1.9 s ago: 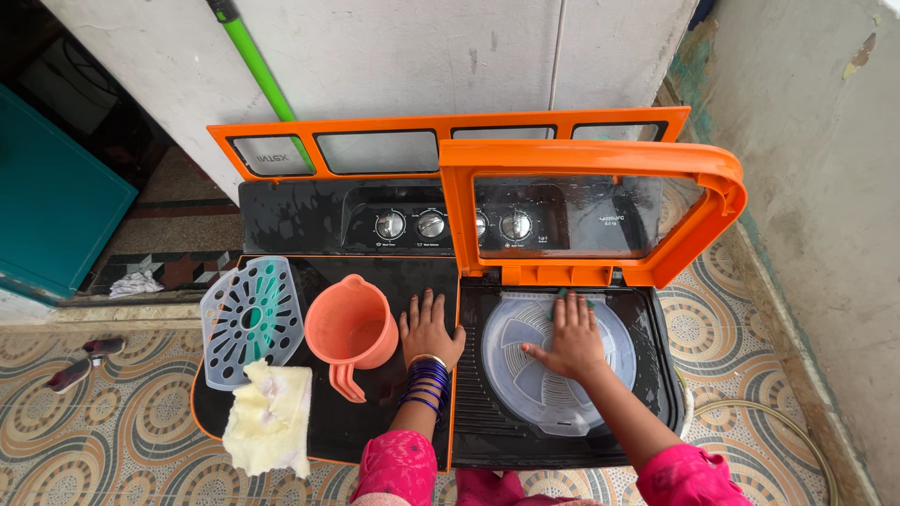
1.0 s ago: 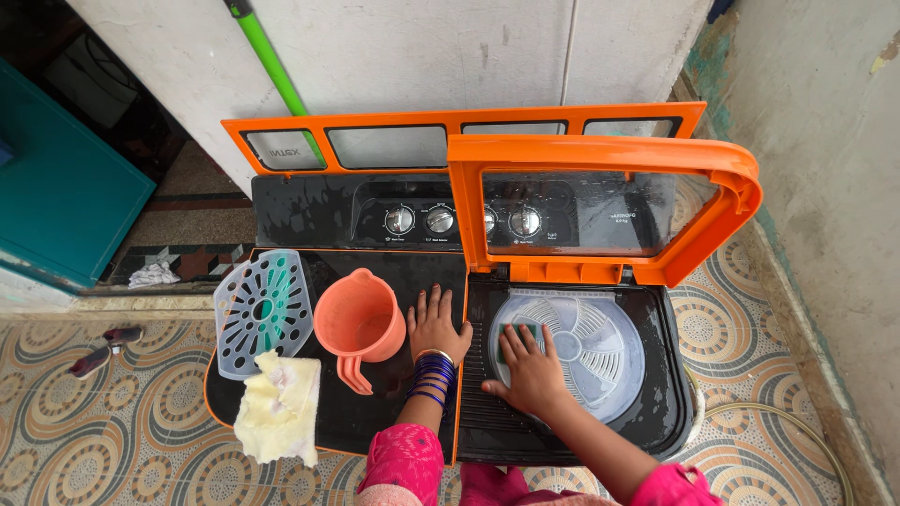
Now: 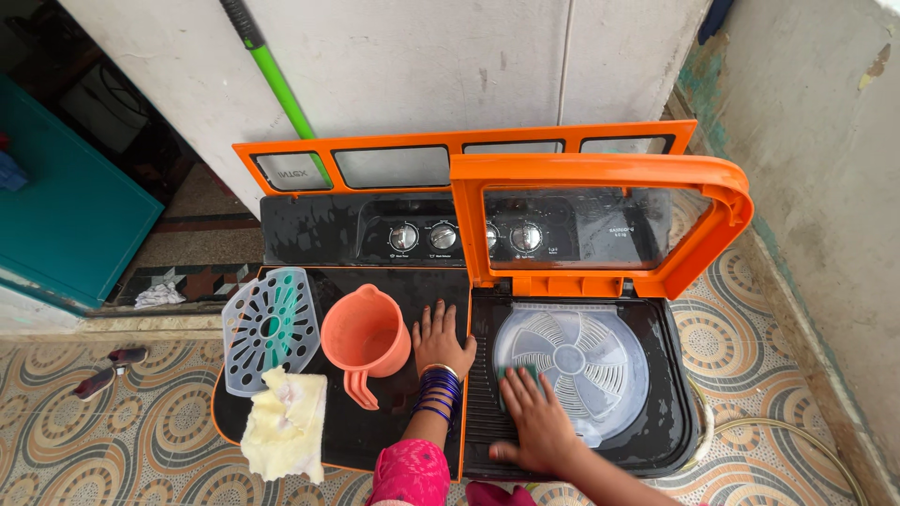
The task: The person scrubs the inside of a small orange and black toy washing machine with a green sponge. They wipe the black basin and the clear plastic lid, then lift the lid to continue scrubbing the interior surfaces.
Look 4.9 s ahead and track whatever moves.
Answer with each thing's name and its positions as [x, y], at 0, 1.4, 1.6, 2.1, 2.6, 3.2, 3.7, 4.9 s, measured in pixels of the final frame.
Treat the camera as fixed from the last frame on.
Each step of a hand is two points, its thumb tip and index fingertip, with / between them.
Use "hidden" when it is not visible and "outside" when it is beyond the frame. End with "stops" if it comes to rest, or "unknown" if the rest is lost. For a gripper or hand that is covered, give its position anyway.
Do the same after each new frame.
green scrub sponge: [519, 377] [643, 403] [651, 376] [628, 319] [500, 339] [660, 349] [663, 379] [620, 365]
right hand: [487, 452]/[508, 379] [591, 444]/[637, 398] [600, 406]/[644, 365] [556, 339]/[616, 304] [469, 403]/[488, 341] [604, 380]/[652, 339] [603, 416]/[652, 372] [569, 428]/[606, 364]

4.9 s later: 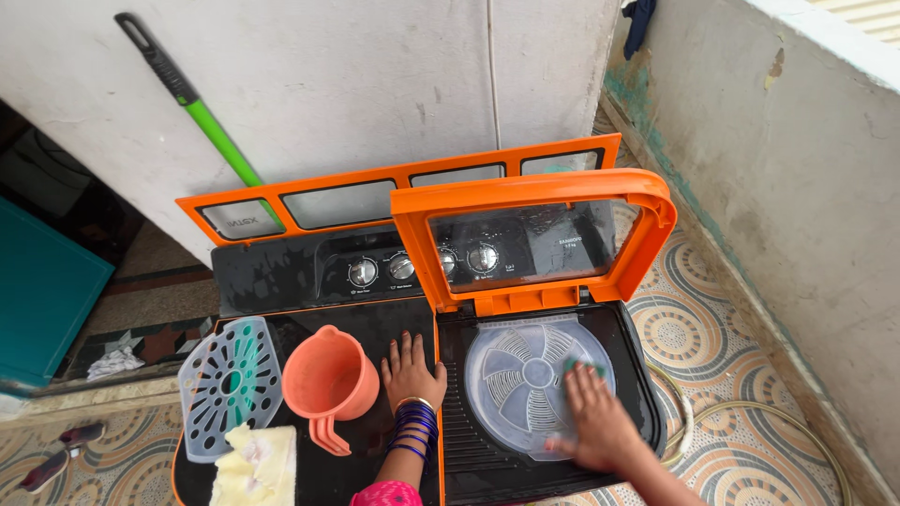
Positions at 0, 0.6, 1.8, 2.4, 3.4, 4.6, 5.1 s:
green scrub sponge: [584, 371] [478, 356] [595, 457] [474, 443] [547, 330] [525, 471] [468, 445]
right hand: [543, 442]/[571, 371] [454, 418]/[469, 359] outside/[582, 462] [469, 502]/[459, 451] [531, 350]/[541, 319] outside/[524, 470] [474, 494]/[462, 452]

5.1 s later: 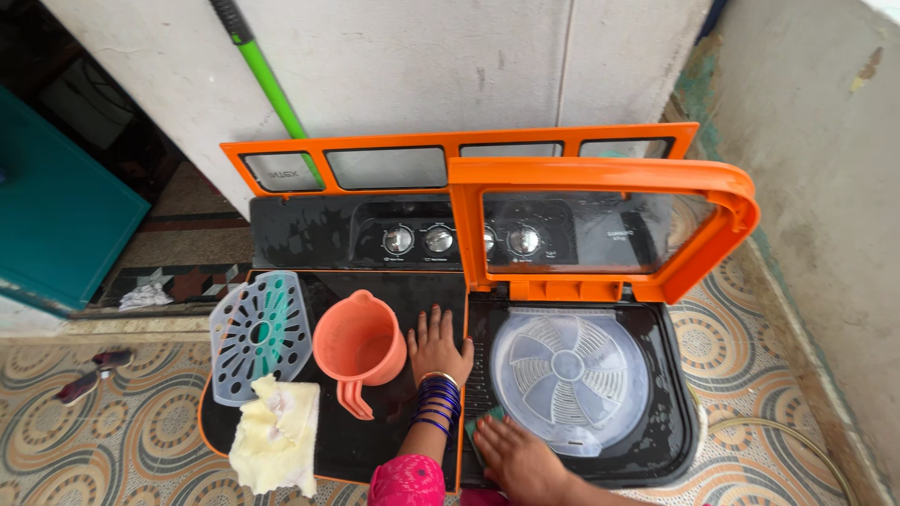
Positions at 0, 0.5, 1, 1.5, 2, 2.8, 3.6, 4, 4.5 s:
green scrub sponge: [487, 426] [490, 309] [591, 322] [535, 339] [652, 346] [650, 343] [642, 330] [502, 329] [627, 314]
right hand: [488, 475]/[480, 432] [470, 337]/[475, 310] [558, 348]/[584, 313] [503, 392]/[522, 345] [616, 380]/[635, 340] [599, 377]/[633, 334] [584, 363]/[626, 320] [477, 381]/[496, 330] [579, 337]/[619, 304]

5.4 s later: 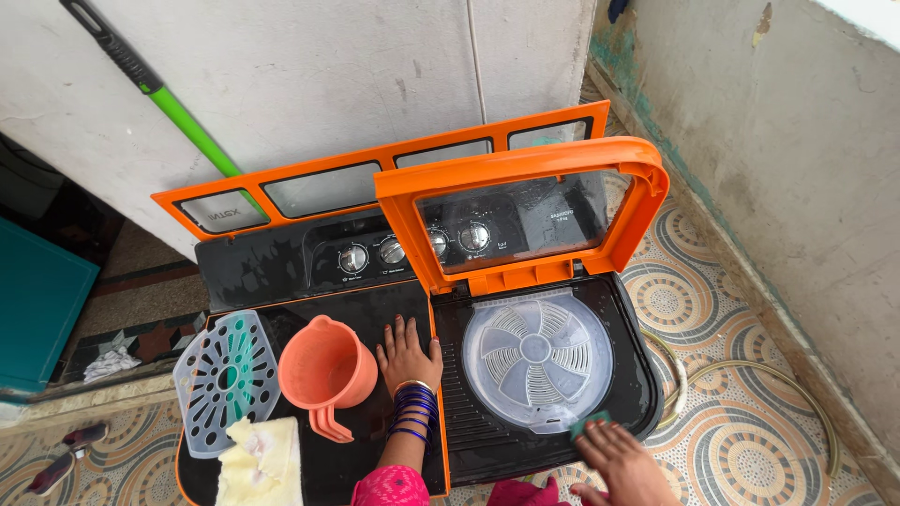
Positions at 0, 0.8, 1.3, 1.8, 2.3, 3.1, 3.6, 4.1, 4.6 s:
green scrub sponge: [591, 426] [538, 343] [485, 329] [570, 308] [496, 375] [511, 302] [559, 323] [525, 362] [574, 354]
right hand: [570, 487]/[577, 431] [543, 360]/[527, 336] [466, 360]/[481, 322] [542, 340]/[555, 304] [488, 430]/[495, 388] [485, 334]/[505, 299] [509, 355]/[555, 314] [513, 423]/[514, 374] [527, 393]/[563, 347]

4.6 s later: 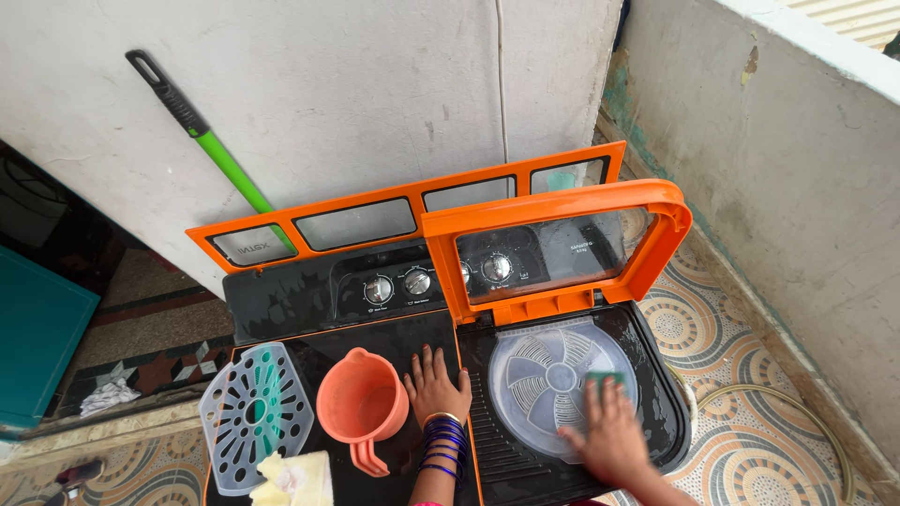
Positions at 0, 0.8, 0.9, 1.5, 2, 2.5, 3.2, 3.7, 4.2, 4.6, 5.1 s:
green scrub sponge: [605, 385] [629, 326] [635, 343] [624, 463] [510, 459] [473, 344] [484, 422] [547, 472] [599, 472] [655, 408] [613, 316]
right hand: [559, 425]/[593, 377] [589, 353]/[612, 319] [595, 377]/[620, 339] [604, 504]/[605, 466] [523, 499]/[505, 466] [471, 377]/[465, 351] [492, 476]/[474, 439] outside/[544, 481] outside/[600, 471] [651, 437]/[652, 408] [607, 336]/[604, 315]

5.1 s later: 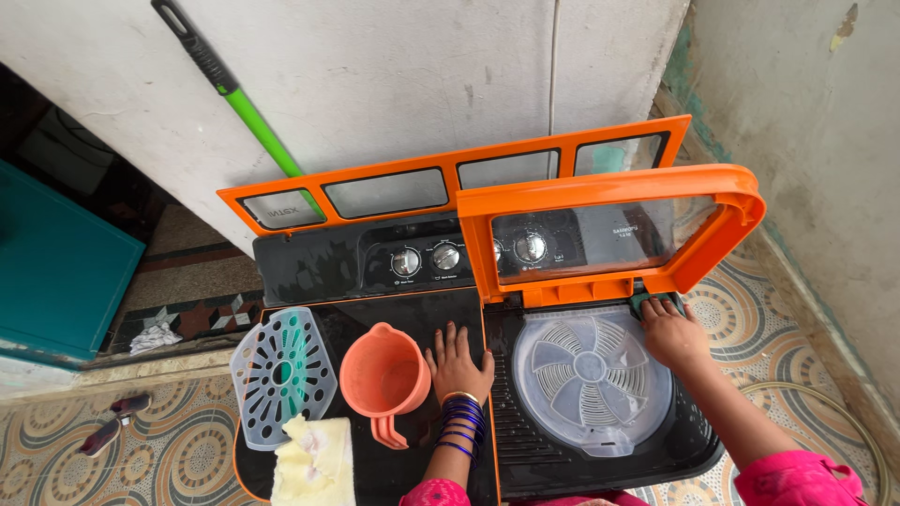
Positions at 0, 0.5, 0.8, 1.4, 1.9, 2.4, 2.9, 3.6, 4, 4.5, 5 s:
green scrub sponge: [655, 304] [667, 346] [670, 429] [530, 440] [506, 379] [507, 375] [509, 328] [526, 356] [526, 358] [531, 361] [659, 314]
right hand: [647, 323]/[645, 301] [673, 381]/[667, 346] [656, 464]/[671, 440] [545, 490]/[525, 451] [502, 403]/[502, 391] [507, 417]/[507, 402] [504, 368]/[495, 334] [527, 392]/[514, 360] [531, 394]/[517, 360] [534, 396]/[522, 364] [637, 331]/[648, 307]

